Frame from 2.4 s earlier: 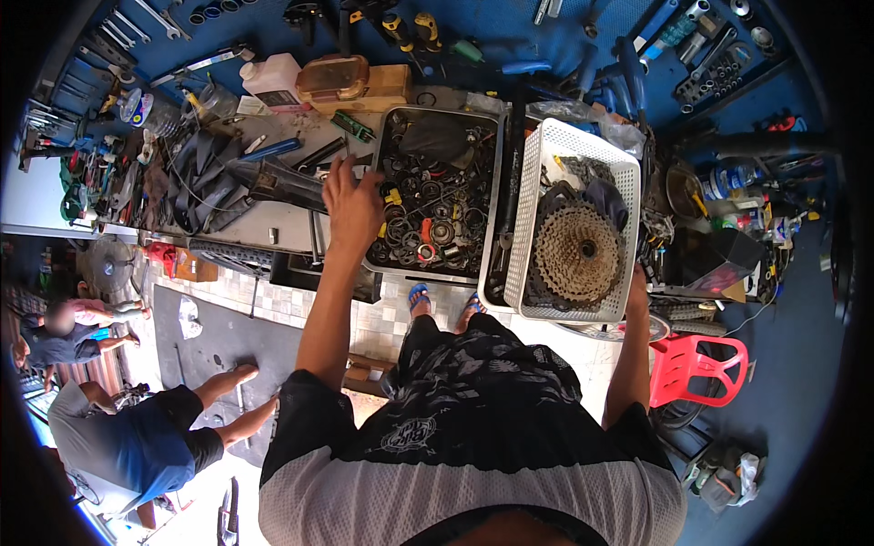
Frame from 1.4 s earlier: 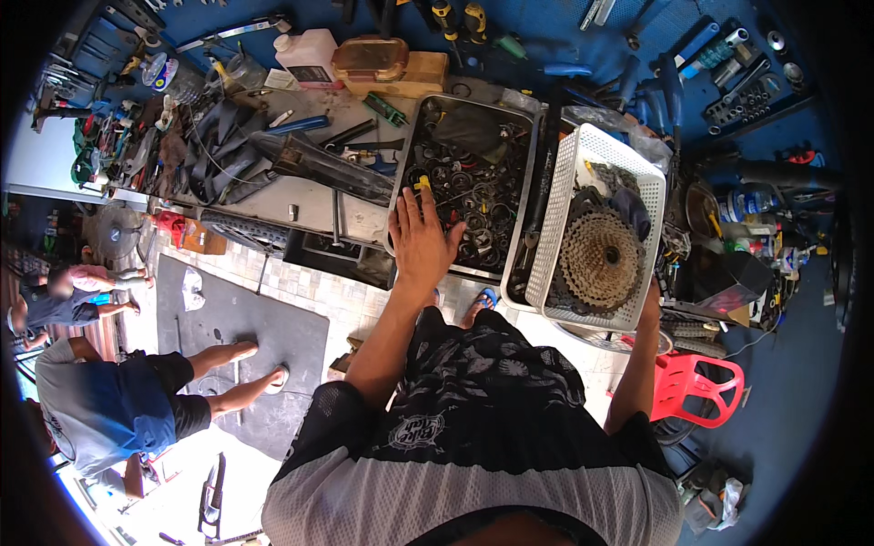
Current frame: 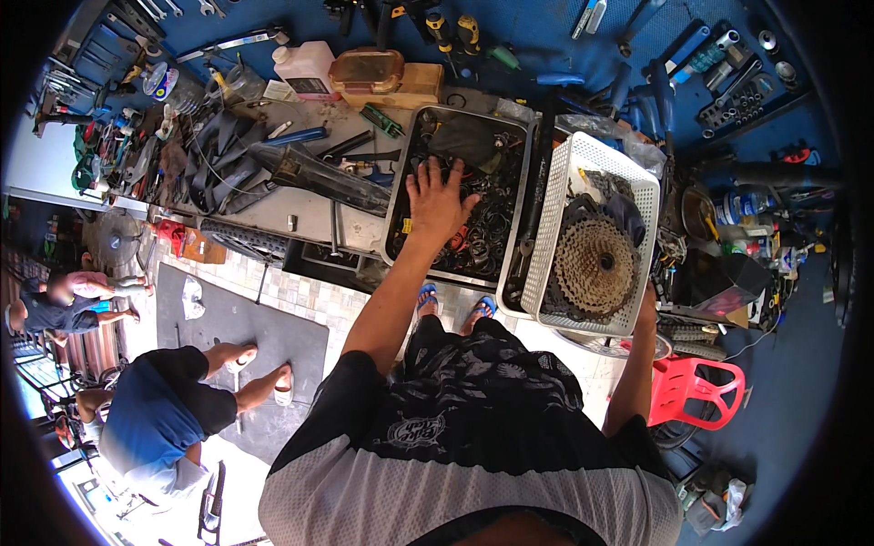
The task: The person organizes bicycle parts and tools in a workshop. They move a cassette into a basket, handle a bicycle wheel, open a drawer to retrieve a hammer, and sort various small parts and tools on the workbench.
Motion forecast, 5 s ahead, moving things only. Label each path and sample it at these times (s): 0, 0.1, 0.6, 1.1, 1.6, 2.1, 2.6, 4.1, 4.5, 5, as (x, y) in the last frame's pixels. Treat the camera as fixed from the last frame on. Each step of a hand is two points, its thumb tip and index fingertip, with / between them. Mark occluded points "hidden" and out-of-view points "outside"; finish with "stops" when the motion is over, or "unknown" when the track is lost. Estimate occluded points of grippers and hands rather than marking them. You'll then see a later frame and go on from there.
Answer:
white basket with cassette on a metal tray: (591, 235) (593, 236) (592, 237) (590, 238) (588, 240) (589, 240) (585, 235) (512, 221) (462, 199) (456, 206)
small dark cloth: (463, 141) (463, 141) (463, 141) (457, 177) (427, 216) (427, 172) (451, 142) hidden hidden hidden
left hand: (470, 192)/(456, 159) (485, 205)/(474, 175) (504, 199)/(508, 173) (446, 204)/(457, 186) (418, 242)/(427, 227) (412, 183)/(414, 168) (497, 193)/(478, 163) (435, 223)/(410, 211) (385, 196)/(377, 189) (356, 174)/(374, 187)
right hand: (631, 278)/(626, 273) (631, 279)/(626, 273) (629, 282)/(624, 275) (631, 284)/(624, 279) (629, 283)/(622, 281) (627, 282)/(622, 280) (627, 278)/(620, 275) (569, 263)/(568, 255) (523, 238)/(525, 240) (528, 240)/(526, 235)

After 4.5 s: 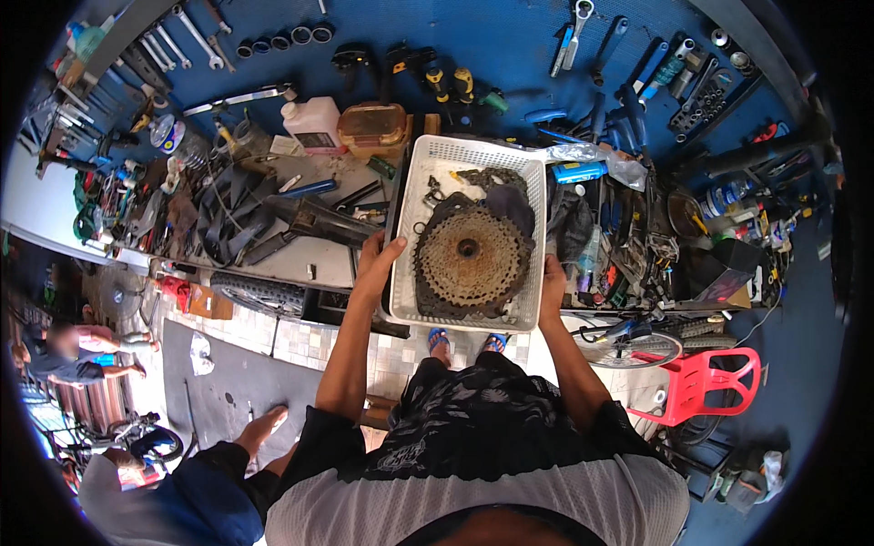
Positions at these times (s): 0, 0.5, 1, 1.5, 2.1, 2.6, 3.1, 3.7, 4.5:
white basket with cassette on a metal tray: (468, 235) (468, 240) (442, 235) (426, 236) (437, 236) (442, 241) (444, 242) (466, 236) (561, 240)
large black rag: (569, 221) (569, 221) (548, 209) (700, 230) (679, 226) (679, 226) (679, 226) (679, 226) hidden
blue spray can and clear plastic wrapper: (582, 167) (582, 167) (582, 167) (582, 167) (598, 168) (630, 193) (638, 193) stops
left hand: (400, 238)/(388, 234) (369, 220)/(384, 232) (358, 234)/(369, 235) (348, 249)/(356, 245) (359, 249)/(365, 253) (363, 248)/(369, 251) (365, 249)/(371, 252) (380, 244)/(387, 243) (486, 243)/(478, 239)
right hand: (528, 264)/(529, 265) (532, 265)/(530, 261) (557, 223)/(561, 203) (729, 219)/(738, 213) (545, 191)/(536, 150) (605, 221)/(590, 210) (595, 243)/(583, 225) (512, 268)/(506, 266) (602, 270)/(598, 261)

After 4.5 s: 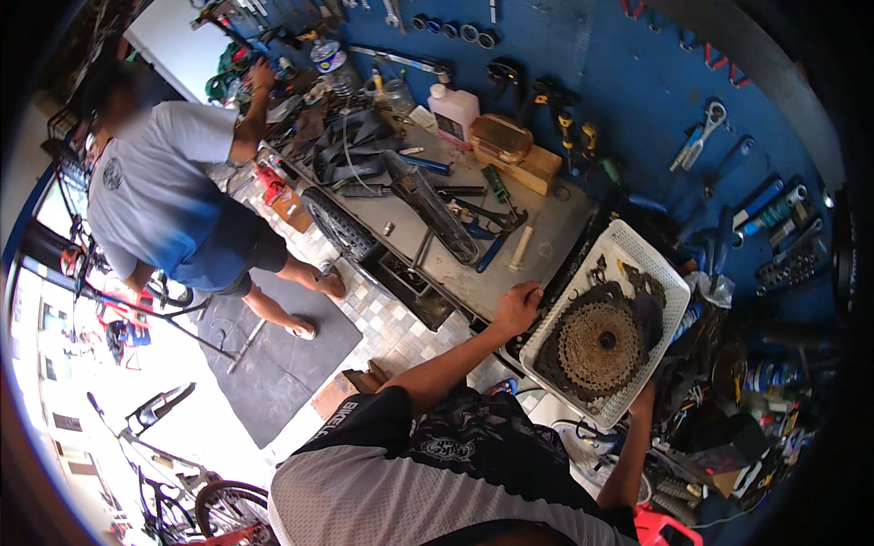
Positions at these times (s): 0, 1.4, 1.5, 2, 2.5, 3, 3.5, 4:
small metal socket tool: hidden (227, 221) (227, 216) (251, 162) (247, 160) (252, 167) (251, 167) (258, 159)
left hand: (540, 291)/(537, 284) (267, 348)/(269, 357) (285, 351)/(276, 345) (319, 354)/(319, 368) (309, 332)/(308, 341) (296, 315)/(293, 322) (301, 310)/(300, 312) (299, 304)/(298, 310)
right hand: (627, 375)/(630, 365) (229, 229)/(224, 212) (228, 224)/(226, 208) (249, 169)/(248, 157) (245, 163)/(249, 153) (249, 171)/(254, 162) (252, 171)/(254, 162) (259, 159)/(259, 154)

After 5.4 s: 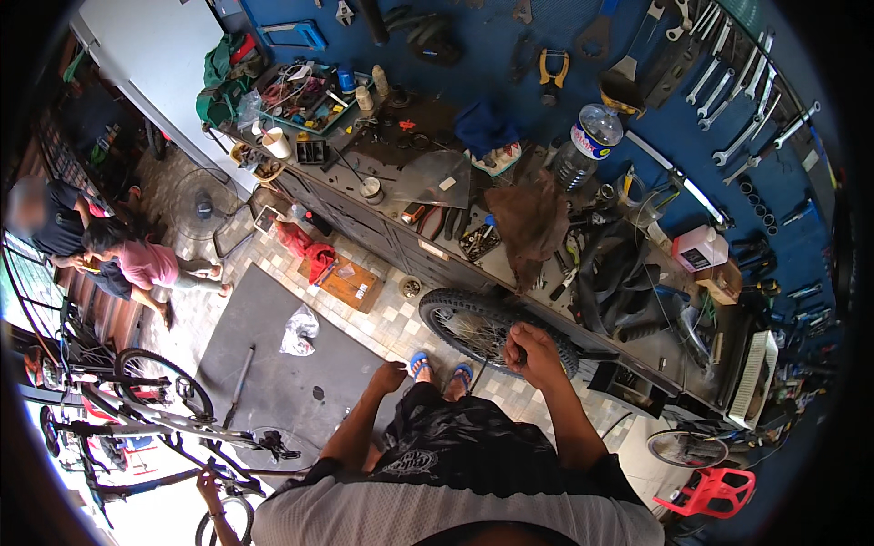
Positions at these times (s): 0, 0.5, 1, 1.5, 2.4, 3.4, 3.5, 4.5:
blue towel: (483, 128) (483, 128) (483, 128) (503, 140) (534, 97) (540, 226) (543, 231) (510, 157)
stained white rag: (497, 158) (497, 158) (497, 158) (497, 158) (497, 158) (490, 164) (495, 163) (492, 120)
left hand: (405, 371)/(404, 366) (459, 346)/(459, 339) (381, 275)/(389, 272) (353, 254)/(366, 255) (349, 247)/(366, 247) (493, 147)/(494, 140) (490, 140)/(490, 133) (448, 254)/(449, 237)
right hand: (515, 327)/(512, 342) (549, 281)/(539, 290) (481, 163)/(491, 164) (489, 149)/(523, 135) (598, 56)/(605, 64) (567, 272)/(565, 273) (568, 275)/(567, 278) (566, 307)/(578, 281)

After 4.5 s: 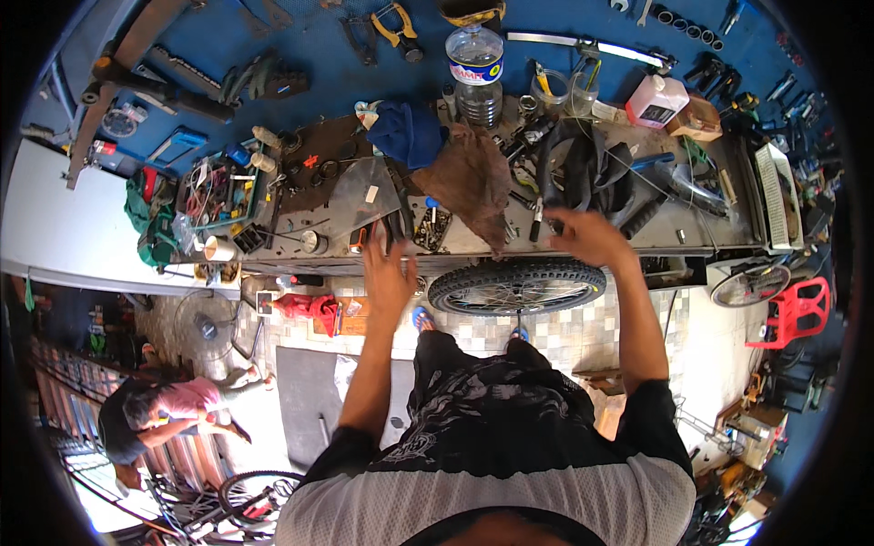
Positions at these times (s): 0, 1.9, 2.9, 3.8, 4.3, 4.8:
black tool drawer: hidden (719, 261) (719, 261) (726, 275) (723, 288) (718, 288)
left hand: (409, 260)/(400, 244) (645, 339)/(637, 329) (722, 256)/(708, 261) (723, 307)/(714, 304) (719, 337)/(714, 328) (711, 336)/(705, 328)
right hand: (546, 244)/(543, 210) (707, 317)/(707, 313) (744, 279)/(745, 277) (745, 328)/(746, 325) (744, 318)/(745, 315) (717, 280)/(722, 262)

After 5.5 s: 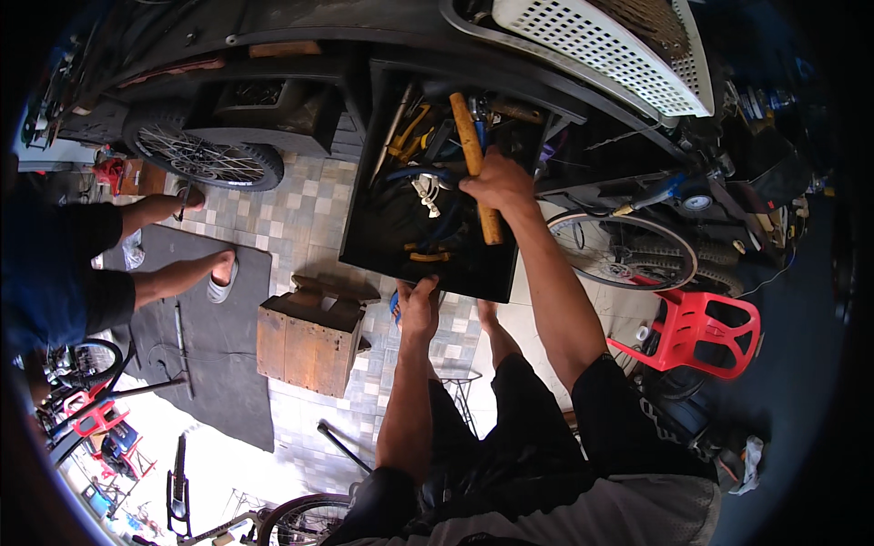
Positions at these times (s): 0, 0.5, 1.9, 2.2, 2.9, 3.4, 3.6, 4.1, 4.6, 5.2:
wooden-handled mallet and blue ratchet wrench: (478, 165) (455, 203) (421, 279) (418, 276) stops
yellow and black utility knife: hidden hidden (452, 129) (452, 129) (442, 183) (433, 232) (449, 231) stops
worn brown-handled tool: (515, 111) (515, 111) (515, 111) (515, 111) (515, 111) (515, 111) (515, 111) (455, 168) (455, 230) (455, 230)
left hand: (434, 280)/(414, 255) (391, 278)/(407, 256) (417, 269)/(427, 267) (388, 257)/(416, 251) (410, 272)/(417, 272) (406, 274)/(417, 273) (408, 276)/(415, 273) (413, 269)/(419, 268) stops
right hand: (465, 185)/(492, 160) (430, 249)/(448, 230) (431, 324)/(444, 287) (412, 323)/(429, 284) (445, 186)/(456, 150) (448, 268)/(451, 255) (478, 200)/(485, 180) (458, 192)/(473, 183) (488, 151)/(492, 129) (471, 212)/(462, 170)

